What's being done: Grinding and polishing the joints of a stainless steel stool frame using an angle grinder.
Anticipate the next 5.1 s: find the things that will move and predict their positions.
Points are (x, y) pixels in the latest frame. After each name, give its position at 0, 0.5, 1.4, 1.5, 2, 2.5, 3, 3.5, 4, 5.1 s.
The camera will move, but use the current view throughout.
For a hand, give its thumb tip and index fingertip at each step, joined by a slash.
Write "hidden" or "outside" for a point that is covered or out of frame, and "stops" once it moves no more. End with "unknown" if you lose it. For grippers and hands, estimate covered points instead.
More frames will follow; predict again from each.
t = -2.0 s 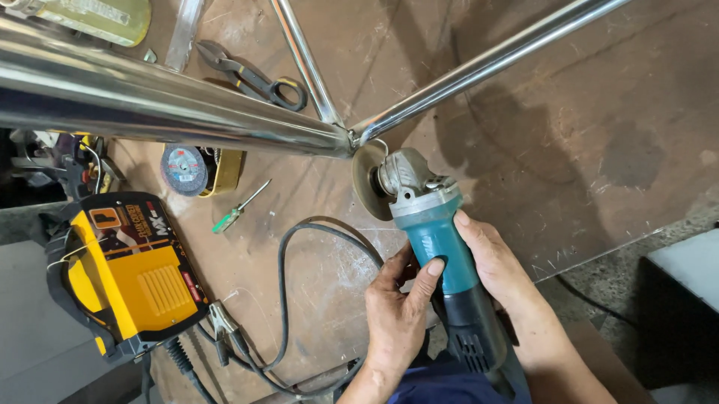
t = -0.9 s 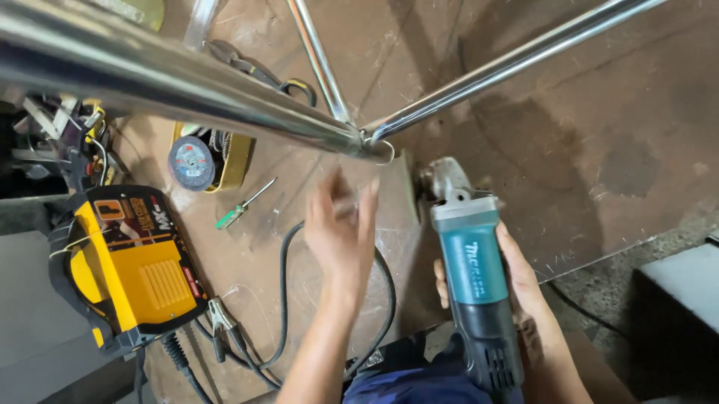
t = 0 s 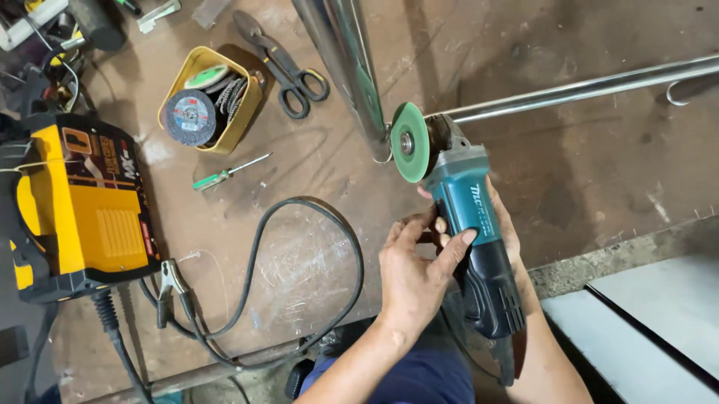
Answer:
left hand: (470, 238)/(437, 208) (467, 244)/(438, 213) (462, 249)/(434, 217) (460, 249)/(433, 216) (461, 248)/(433, 216) (449, 248)/(423, 222) (445, 241)/(420, 217) (446, 240)/(421, 217) (446, 240)/(422, 217) (454, 223)/(440, 209)
right hand: (497, 181)/(423, 189) (496, 186)/(424, 191) (489, 194)/(421, 197) (487, 194)/(421, 198) (489, 193)/(421, 196) (472, 201)/(435, 209) (462, 195)/(431, 204) (462, 193)/(432, 203) (461, 195)/(433, 202) (479, 184)/(447, 206)

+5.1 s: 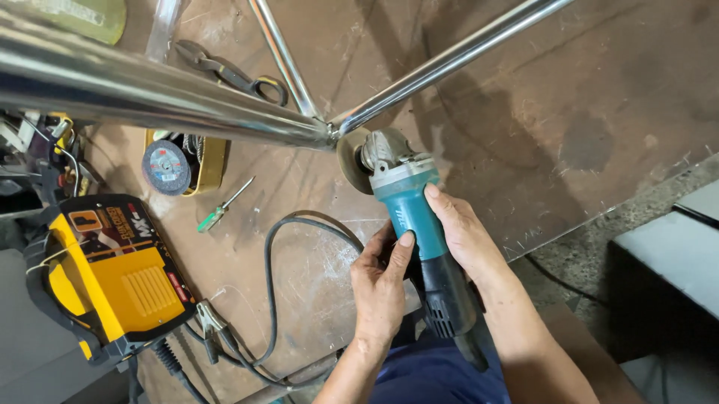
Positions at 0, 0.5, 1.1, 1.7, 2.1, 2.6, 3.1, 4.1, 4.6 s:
left hand: (409, 238)/(402, 218) (404, 236)/(400, 217) (459, 196)/(488, 190) (385, 174)/(423, 166) (392, 175)/(430, 172) (398, 177)/(434, 178) (389, 172)/(426, 172) (408, 193)/(441, 191) (411, 186)/(445, 183)
right hand: (434, 188)/(411, 213) (426, 186)/(407, 202) (457, 153)/(484, 137) (365, 147)/(404, 127) (370, 149)/(405, 127) (378, 150)/(416, 129) (368, 144)/(411, 124) (389, 171)/(438, 143) (388, 163)/(432, 127)

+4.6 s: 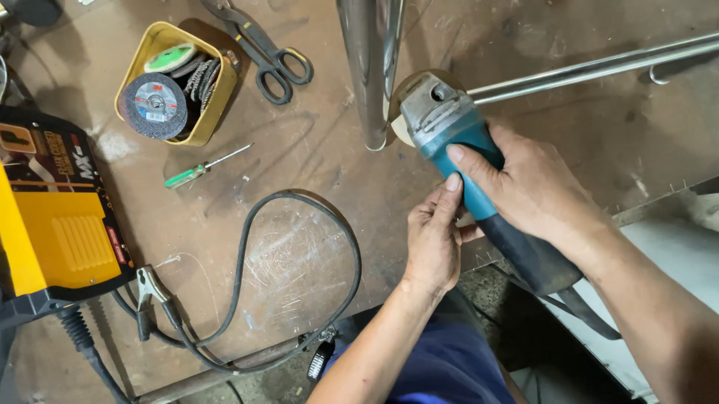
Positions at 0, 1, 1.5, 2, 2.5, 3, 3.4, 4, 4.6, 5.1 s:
stainless steel stool frame: (365, 62) (365, 62) (365, 62) (325, 21) (395, 5) outside outside outside stops
left hand: (451, 183)/(477, 186) (336, 117)/(293, 82) (411, 11)/(393, 15) (166, 73)/(188, 109) (385, 32)/(365, 20) unknown
right hand: (454, 153)/(476, 133) (517, 174)/(503, 170) (668, 302)/(632, 290) (693, 313)/(649, 301) (706, 318)/(665, 305) (687, 288)/(644, 281) (645, 287)/(609, 282) (647, 280)/(626, 262) (658, 286)/(616, 253) (618, 265)/(585, 243)

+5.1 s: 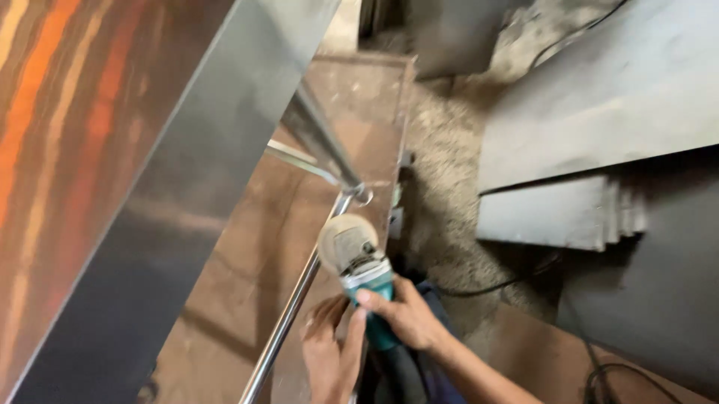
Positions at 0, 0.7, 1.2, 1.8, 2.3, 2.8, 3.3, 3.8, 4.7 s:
left hand: (360, 311)/(346, 295) (367, 311)/(361, 297) (368, 310)/(362, 300) (392, 328)/(379, 314) (390, 310)/(383, 297) (387, 312)/(378, 297) (383, 315)/(375, 302) (385, 326)/(378, 314) (399, 309)/(381, 292)
right hand: (362, 295)/(358, 283) (362, 300)/(360, 283) (364, 296)/(359, 287) (389, 322)/(380, 305) (397, 300)/(384, 295) (395, 301)/(379, 297) (390, 302)/(376, 300) (391, 316)/(379, 311) (407, 301)/(385, 292)

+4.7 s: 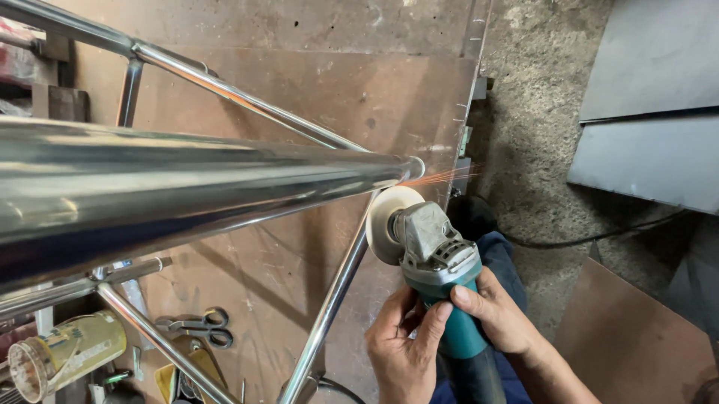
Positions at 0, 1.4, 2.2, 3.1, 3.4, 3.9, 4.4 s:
left hand: (445, 305)/(424, 278) (455, 299)/(425, 279) (427, 306)/(415, 284) (424, 305)/(412, 282) (426, 300)/(413, 280) (405, 309)/(406, 287) (404, 310)/(405, 285)
right hand: (457, 292)/(432, 268) (476, 269)/(440, 263) (448, 285)/(442, 269) (445, 287)/(441, 273) (447, 284)/(441, 273) (418, 292)/(410, 269) (424, 290)/(412, 263)

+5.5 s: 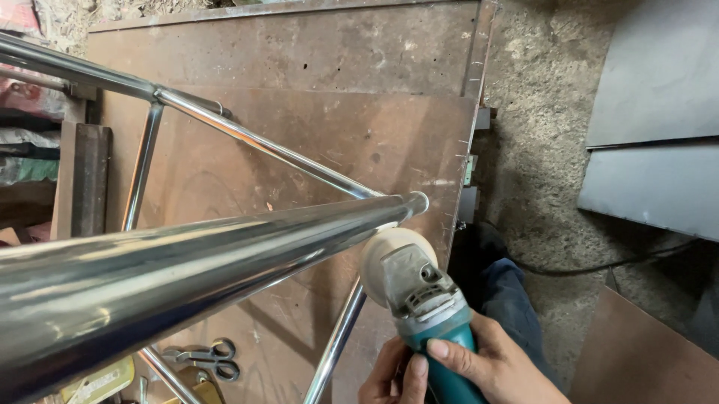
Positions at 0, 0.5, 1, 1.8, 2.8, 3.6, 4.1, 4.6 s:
left hand: (417, 358)/(417, 330) (388, 360)/(389, 334) (386, 357)/(389, 327) (388, 358)/(391, 332) (418, 367)/(418, 339) (418, 357)/(410, 328) (446, 335)/(430, 310) (439, 324)/(412, 299)
right hand: (437, 343)/(429, 317) (402, 344)/(397, 310) (398, 342)/(394, 309) (402, 339)/(395, 308) (438, 351)/(427, 322) (439, 340)/(432, 324) (463, 315)/(439, 307) (455, 281)/(420, 287)

